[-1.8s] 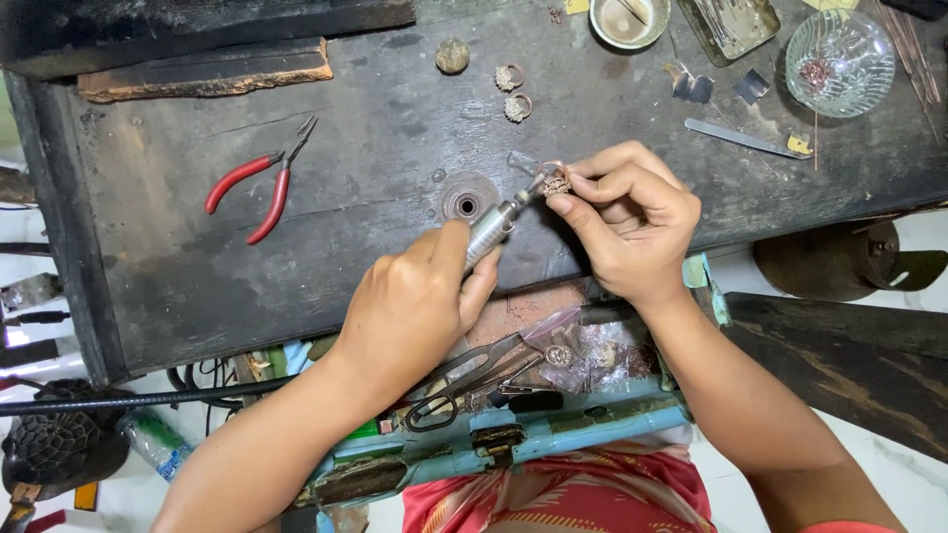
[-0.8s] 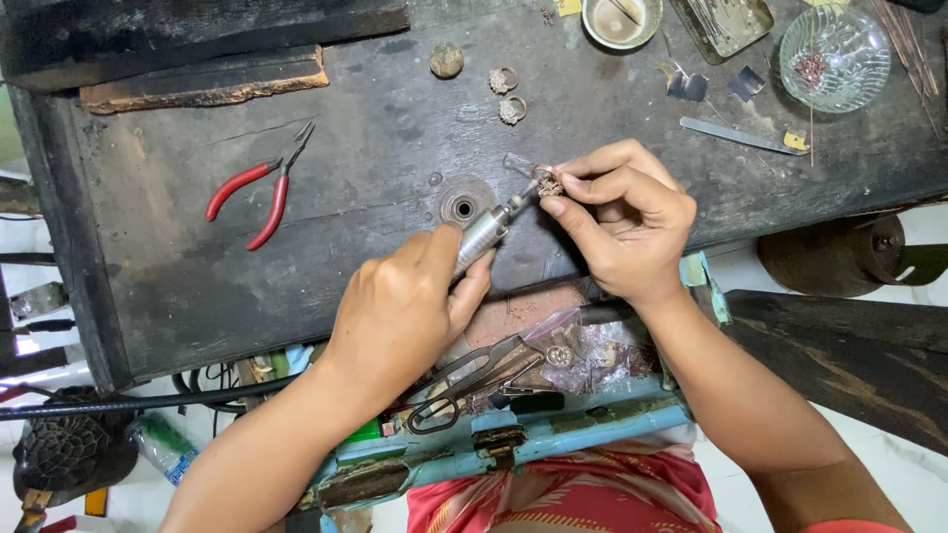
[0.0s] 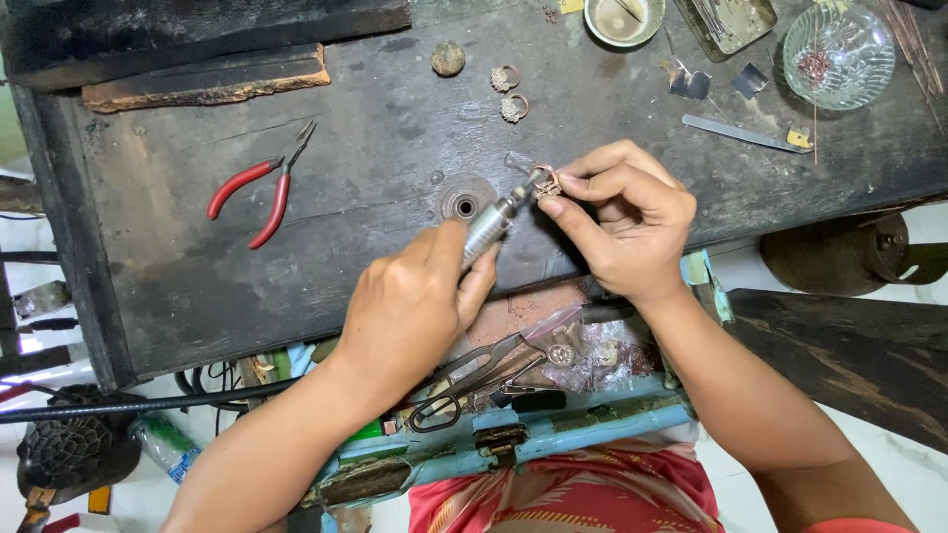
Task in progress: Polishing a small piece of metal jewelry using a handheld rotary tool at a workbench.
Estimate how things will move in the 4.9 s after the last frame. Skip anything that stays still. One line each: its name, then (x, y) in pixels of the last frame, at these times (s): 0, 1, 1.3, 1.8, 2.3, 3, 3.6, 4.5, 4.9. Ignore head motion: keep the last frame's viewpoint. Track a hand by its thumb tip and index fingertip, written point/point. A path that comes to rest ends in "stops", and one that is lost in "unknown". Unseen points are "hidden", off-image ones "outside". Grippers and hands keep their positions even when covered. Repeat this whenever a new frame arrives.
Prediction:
silver rotary tool handpiece: (481, 232) (447, 217) (464, 233) (466, 238) (460, 232) (455, 233) (461, 239) (441, 238) (452, 246)
ornate copper cluster ring: (545, 182) (554, 187) (549, 199) (545, 208) stops
left hand: (489, 257)/(458, 246) (456, 240)/(429, 212) (473, 253)/(450, 217) (477, 257)/(450, 228) (469, 251)/(444, 225) (465, 253)/(434, 238) (471, 259)/(439, 243) (451, 257)/(411, 252) (462, 266)/(419, 259)
right hand: (545, 195)/(568, 196) (544, 203)/(559, 166) (540, 209)/(551, 188) (534, 216)/(553, 199) (537, 216)/(561, 210) (541, 216)/(563, 218) (537, 223)/(553, 211) stops

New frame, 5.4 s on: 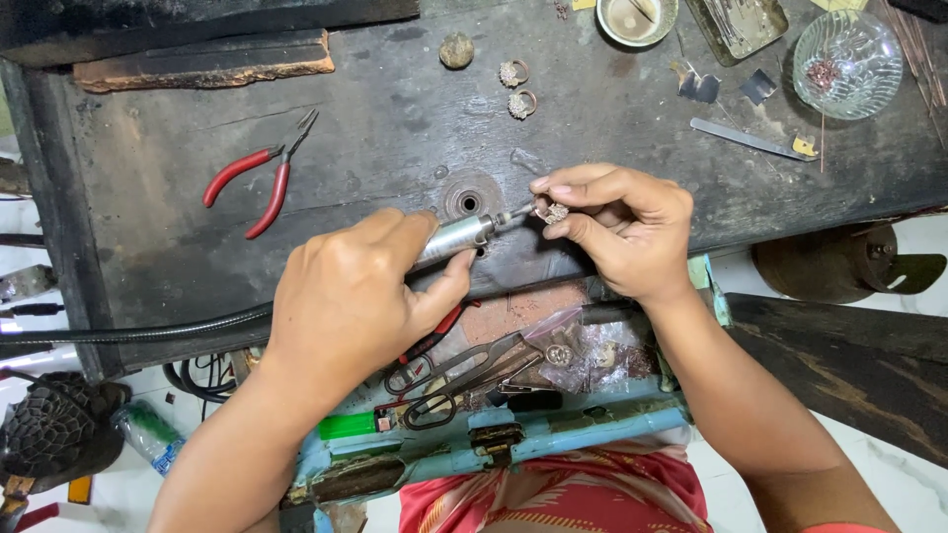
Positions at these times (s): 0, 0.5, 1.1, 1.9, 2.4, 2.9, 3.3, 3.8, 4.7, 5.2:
right hand: (544, 221)/(560, 205) (548, 213)/(556, 201) (554, 211)/(555, 196) (540, 221)/(547, 186) (542, 222)/(551, 191) (548, 215)/(555, 187) (544, 220)/(558, 188) (539, 227)/(549, 183) (546, 217)/(540, 190) (547, 216)/(537, 190)

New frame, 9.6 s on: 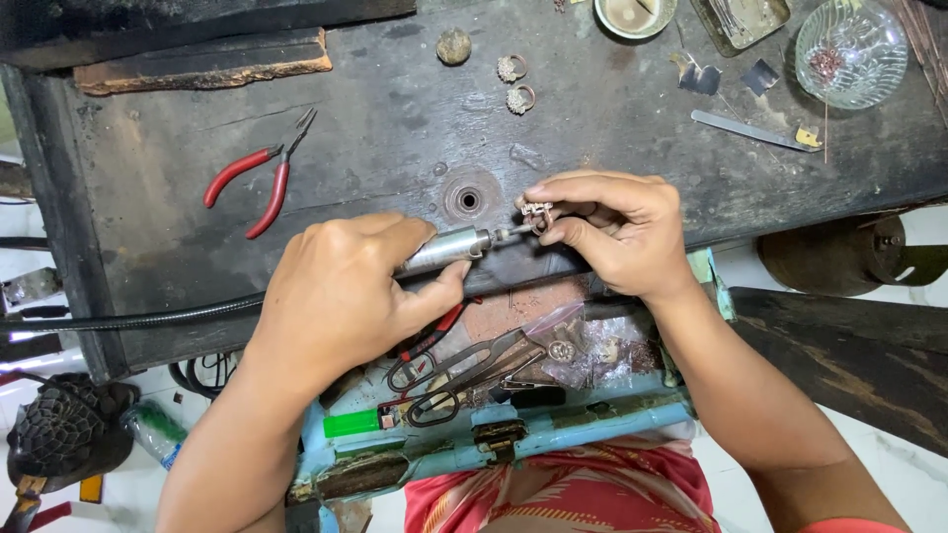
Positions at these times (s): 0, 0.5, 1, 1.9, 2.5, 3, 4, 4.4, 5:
silver rotary tool handpiece: (449, 247) (446, 244) (437, 243) (447, 246) (443, 243) (446, 245) (425, 204) (428, 196) (446, 247)
ornate copper cluster ring: (536, 215) (539, 215) (539, 213) (539, 213) (539, 215) (539, 217) (546, 202) (562, 181) (554, 193)
left hand: (453, 267)/(409, 267) (453, 261)/(407, 263) (443, 257)/(397, 263) (452, 263)/(406, 265) (448, 258)/(400, 263) (452, 259)/(405, 261) (437, 220)/(397, 224) (442, 214)/(407, 214) (456, 270)/(436, 249)
right hand: (540, 217)/(537, 197) (536, 222)/(538, 196) (536, 228)/(542, 194) (537, 228)/(540, 192) (537, 233)/(542, 193) (537, 234)/(547, 201) (547, 220)/(567, 179) (559, 201)/(576, 181) (561, 205)/(585, 156)

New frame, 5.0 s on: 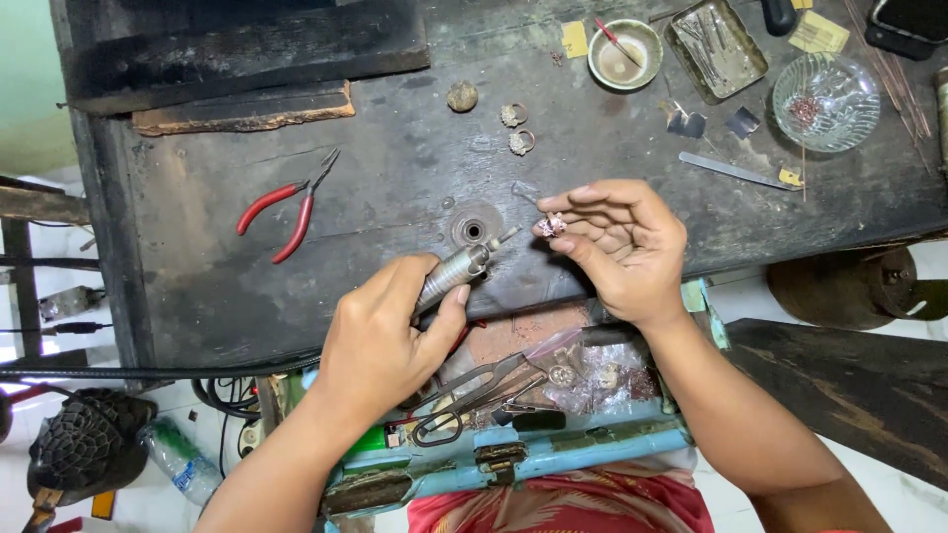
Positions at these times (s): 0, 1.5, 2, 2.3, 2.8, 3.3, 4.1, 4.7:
silver rotary tool handpiece: (452, 274) (455, 250) (456, 248) (453, 247) (443, 229) (488, 273) (482, 282) (495, 289)
ornate copper cluster ring: (551, 227) (546, 241) (547, 241) (548, 232) (527, 238) stops
copper ring with round openwork top: (561, 376) (561, 376) (561, 376) (561, 376) (561, 376) (539, 367) (500, 324) (503, 341)
small clear zip bag with pink seal: (561, 367) (561, 367) (561, 367) (561, 367) (552, 360) (556, 355) (531, 325) (531, 358)
left hand: (460, 295)/(443, 276) (457, 270)/(442, 254) (458, 270)/(443, 254) (454, 267)/(440, 251) (441, 268)/(446, 238) (527, 377)/(521, 296) (493, 350)/(495, 324) (488, 349)/(510, 333)
right hand: (557, 238)/(578, 195) (549, 259)/(574, 191) (543, 261)/(575, 193) (541, 241)/(549, 212) (547, 355)/(525, 331) (579, 334)/(578, 328) (571, 344)/(574, 332) (580, 367)/(609, 358)

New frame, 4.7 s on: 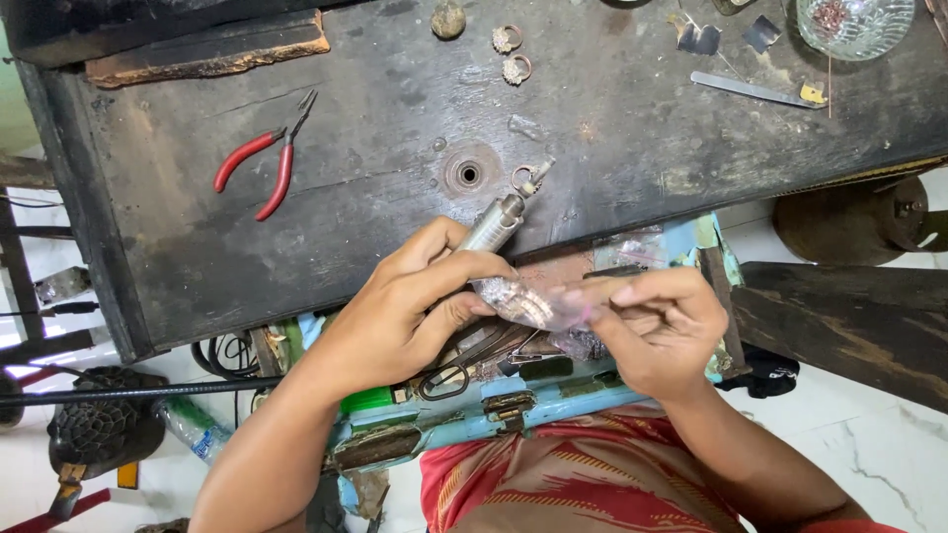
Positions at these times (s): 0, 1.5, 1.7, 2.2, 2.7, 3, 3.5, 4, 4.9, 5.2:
silver rotary tool handpiece: (492, 230) (471, 227) (488, 238) (499, 233) (493, 231) (456, 212) (428, 214) (454, 235) (464, 237) (465, 238)
copper ring with round openwork top: (504, 290) (518, 301) (544, 301) (621, 286) (595, 291) (618, 279) (538, 138) (533, 180) (525, 190) (522, 191)
small clear zip bag with pink seal: (533, 303) (513, 299) (531, 303) (548, 296) (573, 313) (585, 330) stops
left hand: (487, 295)/(510, 277) (474, 296)/(480, 284) (493, 301)/(507, 283) (498, 293)/(511, 274) (487, 275)/(514, 244) (447, 241)/(456, 185) (437, 236)/(423, 171) (464, 250)/(458, 198) (475, 251)/(466, 203) (474, 253)/(466, 203)
right hand: (586, 311)/(617, 298) (542, 318)/(541, 304) (578, 320)/(567, 320) (638, 301)/(635, 301) (604, 310)/(595, 306) (627, 300)/(619, 292) (551, 170)/(566, 78) (535, 194)/(533, 158) (528, 201)/(522, 171) (528, 204)/(522, 171)

